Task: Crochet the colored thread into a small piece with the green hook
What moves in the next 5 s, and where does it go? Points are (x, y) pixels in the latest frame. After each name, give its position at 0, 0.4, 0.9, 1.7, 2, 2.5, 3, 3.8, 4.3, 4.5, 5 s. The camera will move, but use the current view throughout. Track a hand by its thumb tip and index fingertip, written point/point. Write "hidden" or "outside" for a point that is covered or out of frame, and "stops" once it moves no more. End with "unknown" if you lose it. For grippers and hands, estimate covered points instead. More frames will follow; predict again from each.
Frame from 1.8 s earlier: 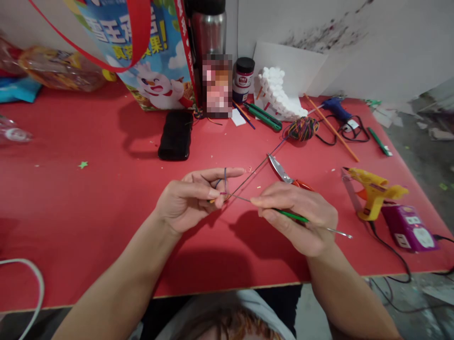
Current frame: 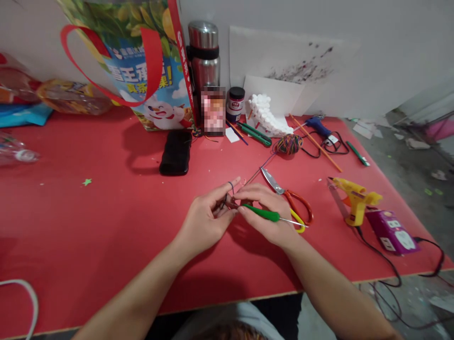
green crochet hook: (265, 214) (265, 215) (270, 204) (269, 204) (270, 200) (270, 202) (270, 203) (268, 203) (265, 206) (240, 197) (224, 187)
colored thread crochet piece: (233, 202) (229, 198) (238, 195) (234, 196) (235, 196) (236, 197) (238, 196) (233, 191) (233, 193) (215, 184) (206, 176)
left hand: (239, 212)/(240, 180) (243, 211)/(240, 178) (240, 198)/(237, 177) (236, 199)/(232, 172) (237, 201)/(236, 171) (237, 201)/(234, 172) (241, 201)/(235, 175) (237, 196)/(230, 171) (234, 191)/(230, 190) (212, 178)/(213, 180) (205, 172)/(207, 176)
right hand: (240, 209)/(235, 201) (242, 207)/(232, 203) (247, 196)/(243, 189) (246, 198)/(242, 191) (246, 195)/(244, 188) (247, 196)/(244, 189) (247, 195)/(244, 189) (245, 196)/(241, 189) (240, 202)/(235, 193) (232, 191)/(233, 161) (211, 147)/(213, 134)

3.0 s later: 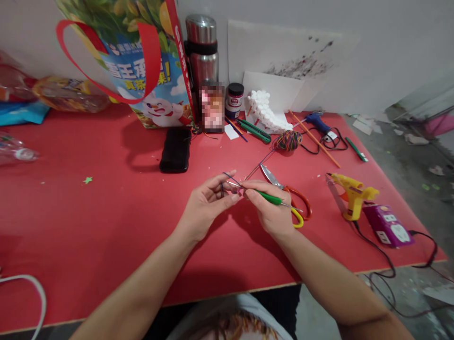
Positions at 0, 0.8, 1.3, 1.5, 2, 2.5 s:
green crochet hook: (270, 198) (267, 199) (264, 202) (240, 193) (224, 184) (225, 183)
colored thread crochet piece: (238, 192) (233, 187) (233, 189) (216, 180) (207, 173) (208, 173)
left hand: (241, 197)/(235, 171) (237, 192)/(230, 168) (234, 187)/(231, 187) (213, 174)/(213, 177) (205, 169)/(207, 173) (206, 168)/(208, 171)
right hand: (247, 191)/(244, 185) (245, 192)/(241, 185) (240, 198)/(236, 189) (233, 188)/(233, 158) (210, 144)/(212, 131) (210, 142)/(213, 129)

